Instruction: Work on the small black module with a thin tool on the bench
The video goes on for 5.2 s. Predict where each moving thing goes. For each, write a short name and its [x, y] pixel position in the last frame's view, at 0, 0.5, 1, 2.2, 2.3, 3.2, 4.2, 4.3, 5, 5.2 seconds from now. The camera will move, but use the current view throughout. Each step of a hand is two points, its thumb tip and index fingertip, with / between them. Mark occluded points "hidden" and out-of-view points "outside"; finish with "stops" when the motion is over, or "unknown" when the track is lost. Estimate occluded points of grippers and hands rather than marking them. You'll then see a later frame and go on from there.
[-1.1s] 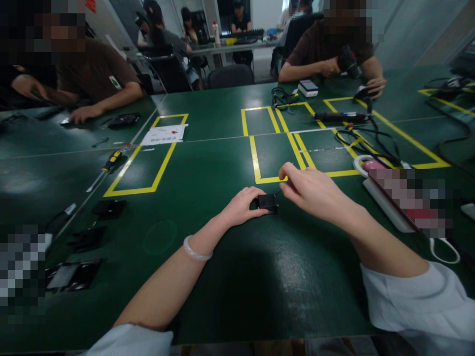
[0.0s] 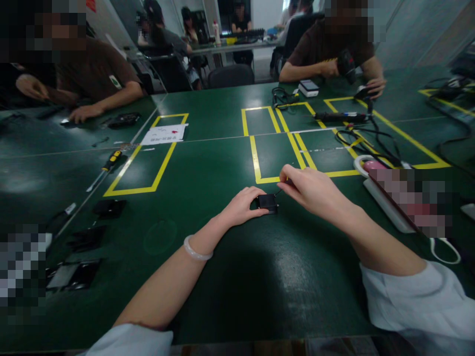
left hand: [270, 212]/[269, 198] [269, 212]/[268, 198] [269, 212]/[268, 198] [269, 212]/[269, 198] [269, 212]/[268, 198] [269, 212]/[269, 198] [269, 212]/[269, 198] [269, 212]/[269, 198] [275, 219]/[269, 201] [273, 222]/[271, 201]

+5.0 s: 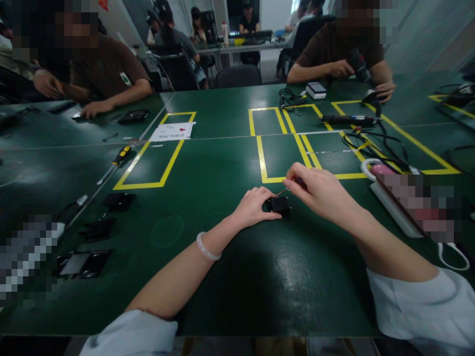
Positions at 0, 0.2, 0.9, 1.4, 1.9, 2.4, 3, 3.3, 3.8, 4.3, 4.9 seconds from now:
small black module: [278, 206] [278, 205] [282, 208] [279, 203] [278, 201] [275, 201] [273, 201] stops
thin screwdriver with yellow and black handle: [292, 184] [303, 185] [330, 193] [326, 195] [327, 194] [323, 193] [306, 186] [299, 185] [297, 184] [295, 184] [288, 185]
left hand: [281, 218]/[276, 200] [280, 220]/[278, 199] [269, 206]/[294, 202] [277, 207]/[284, 196] [268, 195]/[291, 192] [268, 202]/[284, 197] [276, 207]/[271, 195] stops
right hand: [285, 183]/[289, 184] [298, 182]/[302, 185] [326, 189]/[331, 192] [321, 194]/[325, 196] [322, 194]/[326, 197] [317, 192]/[323, 195] [300, 182]/[304, 186] [293, 181]/[297, 184] [291, 180]/[295, 183] [290, 179]/[297, 183] [285, 187]/[286, 187]

